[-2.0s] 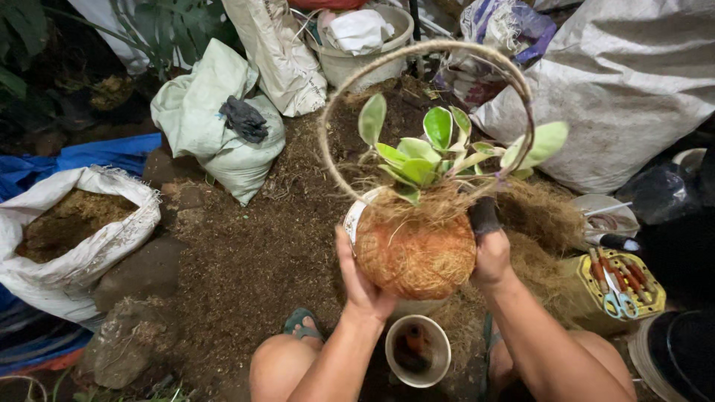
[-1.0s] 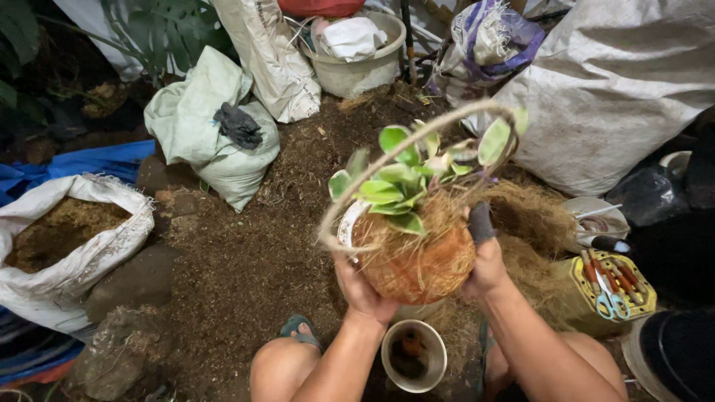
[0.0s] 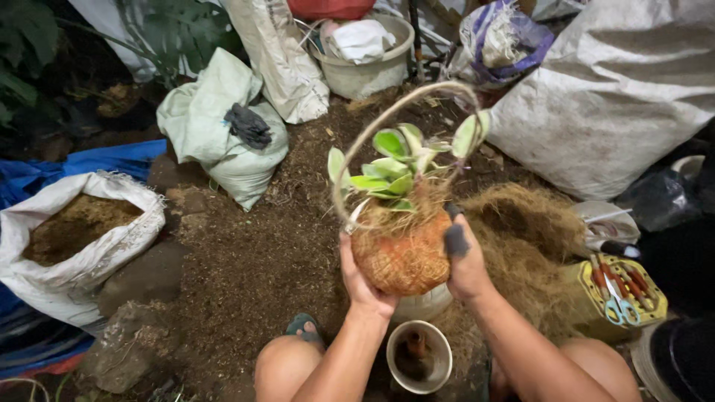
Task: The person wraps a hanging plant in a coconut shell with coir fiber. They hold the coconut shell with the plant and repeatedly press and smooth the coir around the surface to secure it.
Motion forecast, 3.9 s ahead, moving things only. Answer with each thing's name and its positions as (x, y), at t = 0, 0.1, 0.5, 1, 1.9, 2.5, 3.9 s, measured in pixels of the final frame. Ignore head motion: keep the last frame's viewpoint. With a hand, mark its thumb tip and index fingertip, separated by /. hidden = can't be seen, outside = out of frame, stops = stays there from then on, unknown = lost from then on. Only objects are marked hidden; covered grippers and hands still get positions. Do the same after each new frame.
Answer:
coir-wrapped plant ball with hanging loop: (402, 251) (406, 247) (405, 242) (395, 243) (389, 241) (392, 243) (382, 238)
left hand: (341, 234)/(377, 215) (344, 227)/(381, 212) (339, 227)/(378, 210) (336, 232)/(380, 207) (336, 235)/(372, 209) (335, 232)/(368, 203) (320, 230)/(360, 205)
right hand: (455, 222)/(439, 201) (461, 215)/(431, 207) (456, 228)/(432, 213) (445, 226)/(435, 195) (390, 245)/(428, 207) (447, 231)/(442, 203) (470, 225)/(431, 212)

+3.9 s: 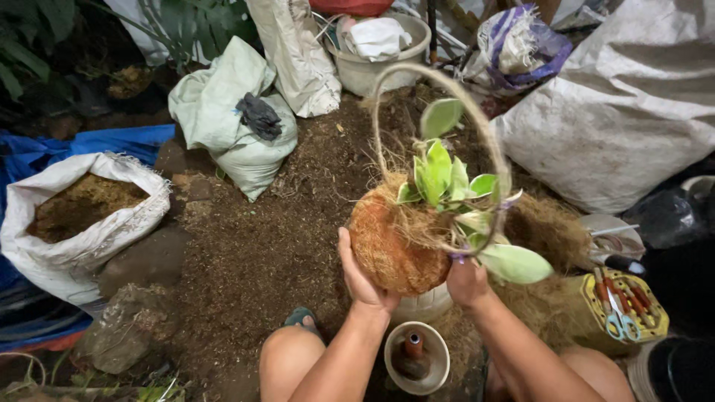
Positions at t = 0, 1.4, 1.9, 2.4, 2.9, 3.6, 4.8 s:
coir-wrapped plant ball with hanging loop: (400, 243) (425, 245) (425, 242) (412, 256) (423, 265) (418, 252) (423, 248)
left hand: (340, 229)/(381, 208) (358, 229)/(412, 215) (359, 229)/(406, 209) (352, 224)/(395, 212) (372, 224)/(403, 212) (367, 227)/(394, 210) (362, 242)/(400, 223)
right hand: (491, 239)/(451, 221) (480, 221)/(454, 219) (475, 229)/(456, 214) (468, 228)/(450, 207) (466, 216)/(438, 219) (468, 216)/(444, 207) (493, 231)/(463, 217)

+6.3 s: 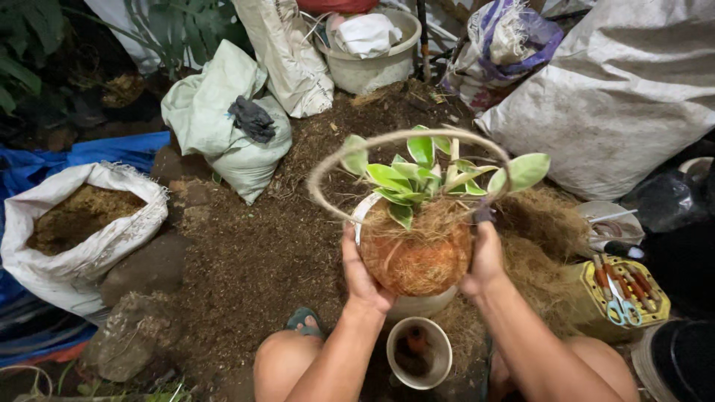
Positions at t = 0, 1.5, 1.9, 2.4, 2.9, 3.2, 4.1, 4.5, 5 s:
coir-wrapped plant ball with hanging loop: (416, 246) (419, 243) (429, 244) (417, 240) (412, 232) (390, 211) (362, 216) (358, 223) (371, 227)
left hand: (346, 222)/(389, 208) (353, 229)/(389, 212) (346, 223)/(396, 208) (348, 235)/(391, 213) (343, 235)/(384, 207) (327, 226)/(362, 193) (304, 234)/(347, 192) (303, 237)/(340, 197) (313, 232)/(348, 198)
right hand: (473, 211)/(448, 214) (486, 214)/(439, 207) (462, 205)/(438, 205) (484, 205)/(449, 210) (464, 180)/(455, 170) (426, 217)/(436, 186) (407, 222)/(378, 187) (358, 234)/(386, 182) (412, 226)/(416, 185)

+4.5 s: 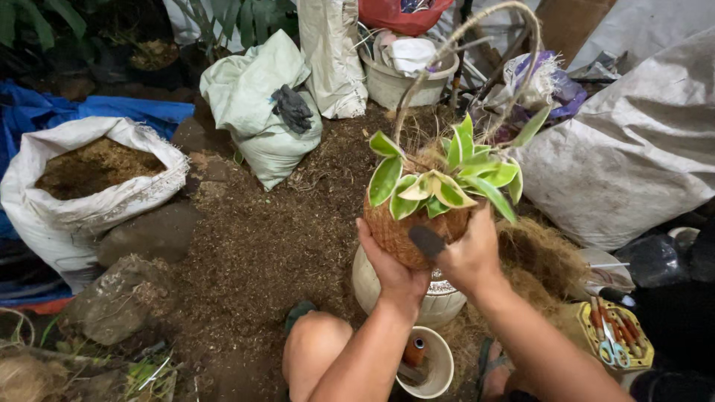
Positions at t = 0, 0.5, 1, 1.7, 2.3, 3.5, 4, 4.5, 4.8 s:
coir-wrapped plant ball with hanging loop: (417, 220) (426, 227) (447, 241) (462, 249) (470, 245) (384, 198) (369, 199) (400, 210) (440, 243)
left hand: (359, 222)/(398, 194) (368, 221)/(407, 196) (386, 228)/(423, 224) (408, 218)/(438, 213) (473, 264)/(454, 229) (328, 191)/(362, 170) (310, 201)/(343, 174) (356, 211)/(361, 193) (388, 230)/(409, 214)
right hand: (421, 229)/(455, 186) (465, 234)/(479, 196) (524, 217)/(489, 205) (521, 231)/(484, 219) (528, 236)/(496, 222) (442, 281)/(430, 268) (446, 303)/(438, 295) (459, 322)/(456, 304) (468, 183)/(463, 178)

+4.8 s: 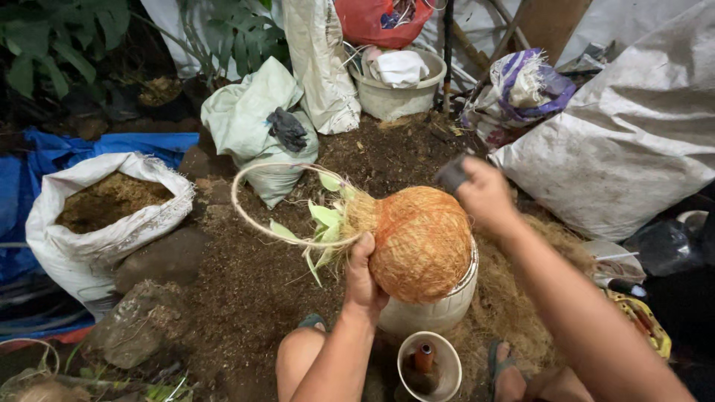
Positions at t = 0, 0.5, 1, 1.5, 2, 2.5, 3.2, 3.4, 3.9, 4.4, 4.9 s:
coir-wrapped plant ball with hanging loop: (418, 243) (411, 234) (411, 232) (427, 255) (412, 242) (403, 238) (401, 243) (412, 255) (412, 242) (415, 249) (421, 250)
left hand: (365, 236)/(388, 218) (370, 239)/(373, 216) (358, 246)/(370, 223) (381, 252)/(395, 234) (369, 225)/(378, 212) (349, 216)/(383, 208) (353, 221)/(379, 215) (364, 234)/(383, 219) (369, 250)/(370, 224) (360, 256)/(378, 231) (383, 252)/(383, 230)
right hand: (444, 182)/(439, 178) (463, 234)/(453, 222) (420, 357)/(415, 345) (424, 240)/(420, 234) (468, 236)/(454, 221) (428, 370)/(417, 348) (444, 372)/(447, 360) (467, 202)/(455, 193) (447, 321)/(439, 313) (393, 325)/(390, 321) (456, 178)/(452, 183)

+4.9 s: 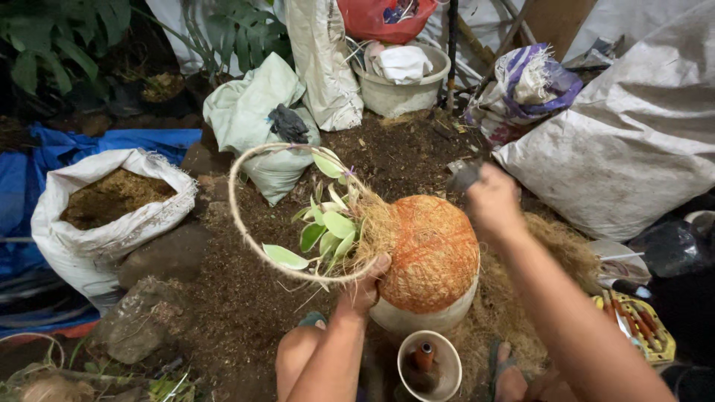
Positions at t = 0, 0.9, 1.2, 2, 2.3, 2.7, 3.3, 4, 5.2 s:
coir-wrapped plant ball with hanging loop: (425, 255) (413, 236) (419, 242) (414, 247) (413, 249) (414, 253) (411, 252) (420, 290) (408, 264)
left hand: (386, 256)/(386, 233) (389, 252)/(392, 238) (390, 269)/(399, 249) (368, 238)/(373, 218) (362, 229)/(389, 223) (374, 226)/(386, 225) (366, 221)/(387, 222) (378, 267)/(388, 248) (341, 249)/(371, 219)
right hand: (461, 182)/(457, 186) (403, 322)/(393, 302) (469, 216)/(463, 215) (473, 217)/(464, 214) (405, 282)/(405, 244) (462, 269)/(445, 261) (441, 364)/(437, 350) (423, 348)/(406, 329) (392, 292)/(391, 260)

